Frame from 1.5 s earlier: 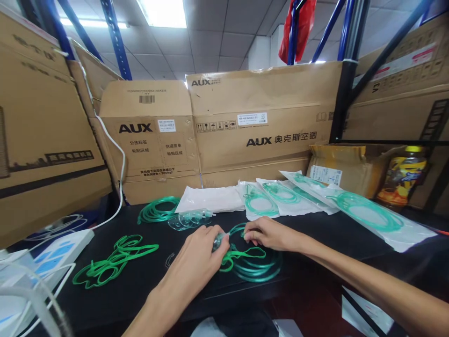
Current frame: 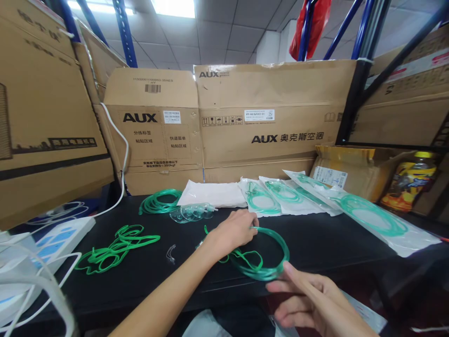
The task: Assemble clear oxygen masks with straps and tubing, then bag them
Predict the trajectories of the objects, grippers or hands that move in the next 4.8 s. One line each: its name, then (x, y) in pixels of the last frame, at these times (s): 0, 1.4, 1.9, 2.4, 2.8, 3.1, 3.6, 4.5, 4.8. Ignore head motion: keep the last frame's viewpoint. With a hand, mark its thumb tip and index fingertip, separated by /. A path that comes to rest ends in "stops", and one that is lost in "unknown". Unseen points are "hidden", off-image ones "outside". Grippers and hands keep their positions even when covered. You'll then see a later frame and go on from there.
coiled green tubing: (260, 253) (213, 188) (161, 199) stops
clear oxygen mask: hidden (207, 242) (207, 242) (214, 235) (232, 205) (235, 214) (239, 220) (245, 233) (276, 200)
green elastic strap: (242, 257) (242, 257) (242, 257) (216, 256) (230, 247) (239, 256) (234, 257) (225, 265) (234, 237)
left hand: (258, 232)/(259, 230) (195, 181)/(201, 183) (152, 186)/(144, 193) (211, 251)/(211, 231) (216, 216)/(215, 211) (239, 233)/(238, 235) (228, 234)/(235, 232) (235, 233)/(240, 237) (235, 233)/(239, 239)
right hand: (281, 262)/(271, 283) (226, 185)/(222, 189) (177, 178)/(179, 176) (216, 244)/(212, 229) (230, 212)/(233, 210) (232, 220)/(235, 212) (234, 225)/(232, 208) (241, 239)/(232, 222) (261, 206)/(260, 195)

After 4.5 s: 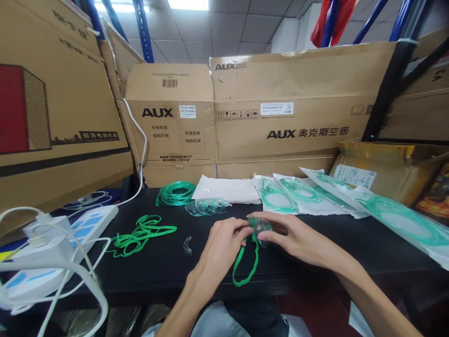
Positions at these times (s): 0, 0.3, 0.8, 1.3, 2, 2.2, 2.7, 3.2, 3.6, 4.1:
clear oxygen mask: (262, 229) (295, 198) (287, 208) (276, 222) (282, 220) (284, 217) (246, 236) (237, 237) (246, 235) (252, 216)
green elastic strap: (247, 259) (256, 231) (254, 237) (259, 232) (256, 235) (252, 215) (141, 226) (141, 226) (141, 226) hidden
left hand: (251, 228)/(256, 233) (251, 228)/(255, 235) (250, 231)/(253, 239) (254, 230)/(253, 240) (243, 237)/(248, 246) (235, 215)/(241, 223) (207, 197)/(212, 192) (286, 198)/(297, 195) (236, 220)/(235, 228) (248, 214)/(253, 219)
right hand: (259, 235)/(249, 217) (281, 203)/(278, 191) (282, 204)/(279, 195) (275, 217)/(267, 208) (276, 216)/(272, 206) (277, 213)/(273, 201) (248, 242)/(243, 216) (254, 231)/(237, 212) (250, 238)/(245, 220) (250, 215)/(249, 208)

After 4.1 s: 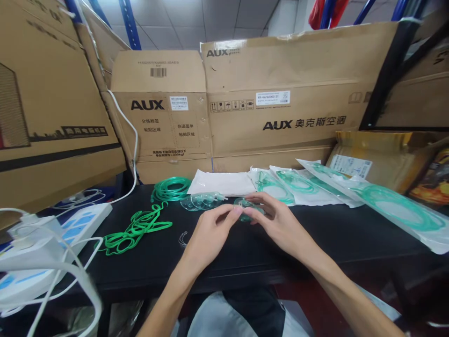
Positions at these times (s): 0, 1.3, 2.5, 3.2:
clear oxygen mask: (247, 210) (248, 221) (253, 220) (254, 218)
left hand: (242, 207)/(247, 213) (244, 214)/(247, 216) (246, 225)/(250, 209) (243, 225)/(245, 208)
right hand: (244, 208)/(244, 201) (247, 211)/(240, 202) (249, 229)/(246, 211) (249, 219)/(252, 214)

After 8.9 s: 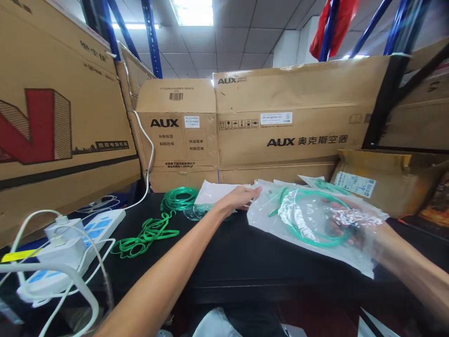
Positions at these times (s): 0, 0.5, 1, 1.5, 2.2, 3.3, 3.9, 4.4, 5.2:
clear plastic bag: (312, 220) (240, 191) (235, 194) (226, 194) stops
coiled green tubing: (316, 218) (354, 233) (338, 254) (267, 245) (268, 243) (269, 256) (272, 244) (266, 241) (283, 264)
clear oxygen mask: (291, 208) (310, 210) (286, 231) (231, 227) (232, 219) (248, 230) (219, 252) (235, 220) (228, 218)
green elastic strap: hidden (303, 230) (285, 247) (228, 251) (228, 251) (232, 277) (210, 316) (237, 259) (221, 246)
left hand: (263, 188)/(260, 199) (222, 181)/(219, 180) (224, 194)/(224, 190) (225, 192)/(224, 189) (227, 209)/(229, 205) (257, 228)/(252, 229) (232, 247)/(229, 244) (244, 211)/(243, 209) (291, 248)/(288, 232)
right hand: (332, 208)/(327, 203) (364, 220)/(368, 231) (336, 226)/(338, 240) (275, 225)/(272, 217) (254, 224)/(248, 221) (258, 226)/(254, 229) (262, 226)/(259, 234) (259, 230)/(250, 220) (317, 286)/(301, 293)

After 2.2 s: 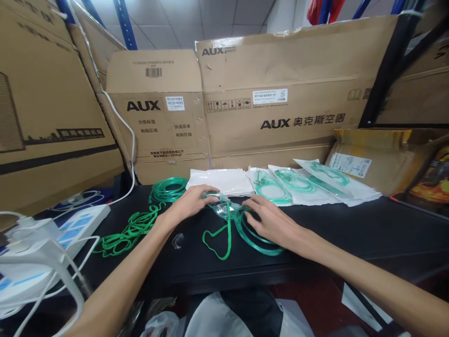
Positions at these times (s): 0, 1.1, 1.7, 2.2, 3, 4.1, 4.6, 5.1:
coiled green tubing: (261, 230) (262, 243) (265, 230) (259, 228) (277, 250) (162, 154) (163, 189) (163, 189)
clear oxygen mask: (223, 208) (240, 219) (207, 245) (225, 208) (218, 207) (218, 207) (218, 207) (237, 228)
green elastic strap: (218, 240) (223, 267) (197, 315) (227, 250) (208, 239) (208, 239) (208, 239) (243, 261)
left hand: (218, 198)/(221, 193) (249, 216)/(244, 217) (221, 238)/(219, 234) (236, 198)/(235, 196) (284, 233)/(282, 217) (160, 158)/(155, 156) (202, 193)/(202, 191) (222, 220)/(231, 218)
right hand: (247, 211)/(240, 208) (251, 213)/(246, 216) (255, 212)/(253, 220) (252, 217)/(243, 208) (310, 268)/(295, 276) (288, 192)/(264, 191) (245, 212)/(238, 223) (242, 213)/(241, 199)

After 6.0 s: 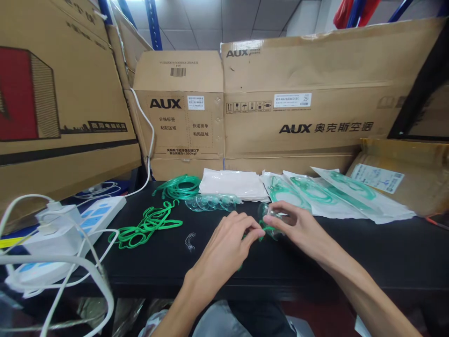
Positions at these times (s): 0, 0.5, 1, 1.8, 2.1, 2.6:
clear oxygen mask: (272, 221) (282, 216) (339, 194) (257, 221) (255, 218) (253, 230)
green elastic strap: (262, 231) (252, 231) (243, 228) (156, 216) stops
left hand: (263, 231)/(261, 238) (257, 220)/(258, 220) (247, 214)/(246, 222) (255, 212)/(258, 227) (249, 211)/(258, 217) (251, 224)/(254, 218)
right hand: (264, 216)/(265, 211) (278, 215)/(280, 209) (326, 180)/(329, 182) (251, 225)/(248, 209) (256, 217)/(248, 204) (257, 225)/(248, 213)

